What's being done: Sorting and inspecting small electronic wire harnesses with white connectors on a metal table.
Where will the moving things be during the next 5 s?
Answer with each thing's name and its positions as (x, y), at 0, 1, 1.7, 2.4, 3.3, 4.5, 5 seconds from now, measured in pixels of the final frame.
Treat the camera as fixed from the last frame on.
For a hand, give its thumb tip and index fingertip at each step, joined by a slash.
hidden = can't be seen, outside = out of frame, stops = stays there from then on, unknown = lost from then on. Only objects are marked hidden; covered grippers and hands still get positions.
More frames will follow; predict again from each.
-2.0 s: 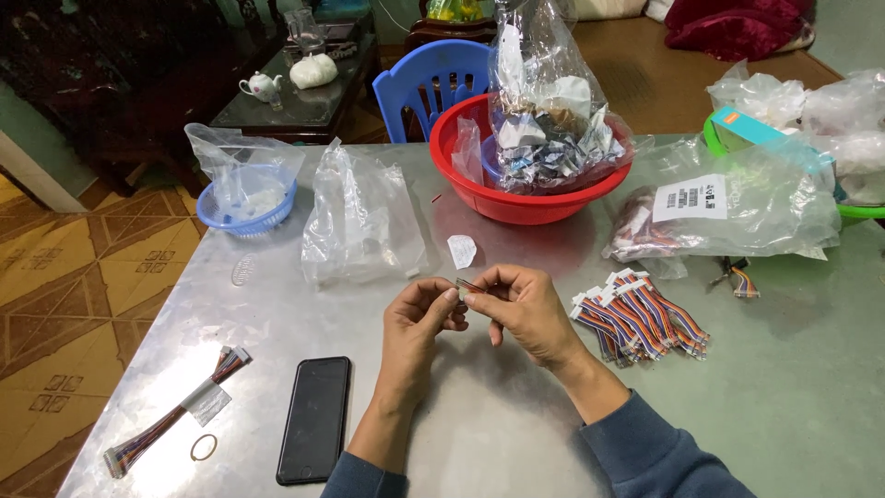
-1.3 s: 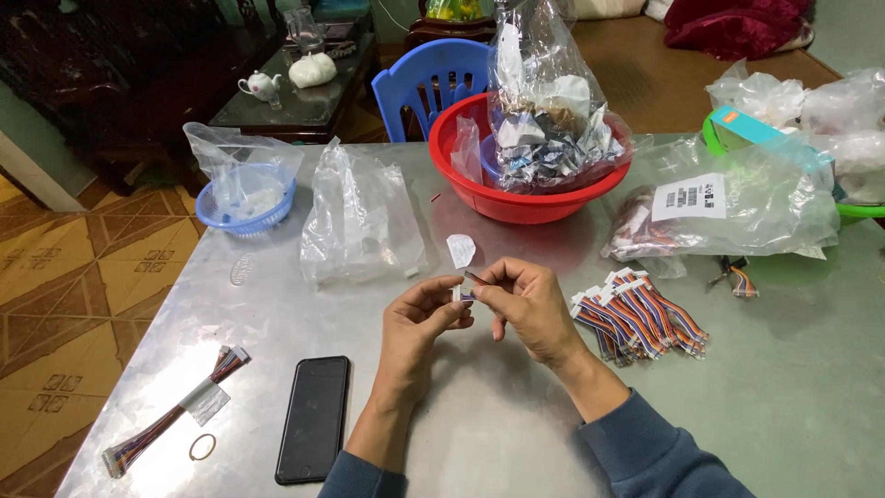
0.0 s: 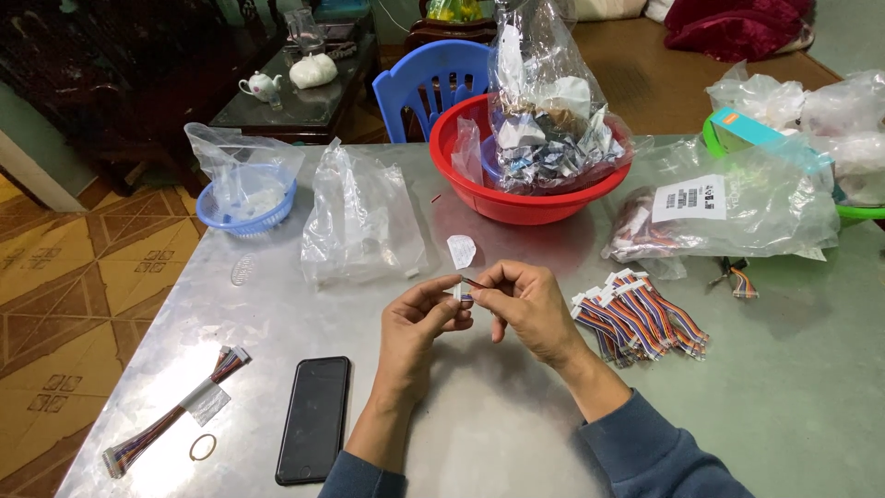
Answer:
right hand: (471, 295)/(474, 297) (468, 297)/(474, 298) (478, 265)/(466, 289) (463, 296)/(462, 297) (464, 296)/(468, 292) (474, 293)/(478, 295) (472, 291)/(477, 295)

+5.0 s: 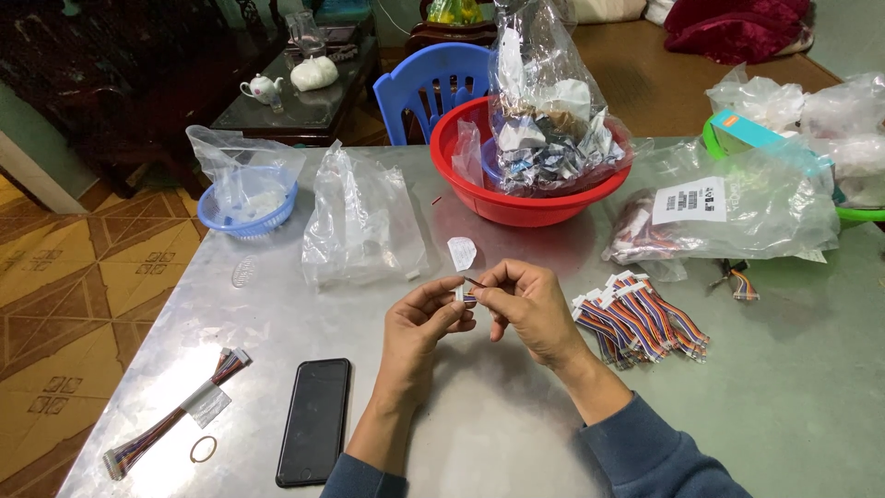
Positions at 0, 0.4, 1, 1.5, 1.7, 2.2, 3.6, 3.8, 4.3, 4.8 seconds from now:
left hand: (463, 305)/(459, 280) (459, 302)/(458, 278) (460, 301)/(458, 278) (460, 302)/(458, 279) (461, 304)/(459, 280) (449, 300)/(447, 281) (450, 289)/(454, 290) (453, 293)/(456, 285) (459, 303)/(457, 280) (458, 302)/(456, 279)

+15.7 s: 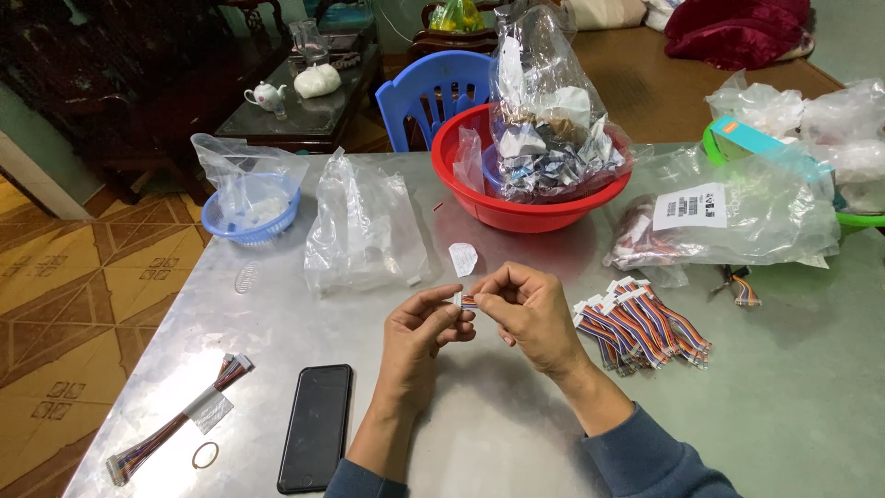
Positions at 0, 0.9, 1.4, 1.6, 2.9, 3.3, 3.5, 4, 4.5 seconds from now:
multicolored wire harness with white connector: (467, 302) (466, 301) (467, 302) (467, 303) (463, 289) (469, 286) (461, 294) (468, 299) (622, 265)
left hand: (457, 309)/(461, 289) (455, 307)/(459, 289) (458, 309)/(461, 292) (459, 310)/(461, 293) (404, 283)/(438, 277) (383, 288)/(421, 283) (452, 294)/(453, 288) (458, 301)/(465, 300) (426, 294)/(432, 287)
right hand: (476, 296)/(482, 305) (471, 294)/(475, 303) (470, 297)/(475, 305) (468, 299)/(474, 306) (467, 290)/(469, 298) (473, 288)/(475, 294) (468, 297)/(466, 297) (468, 300)/(467, 308) (610, 267)/(614, 262)

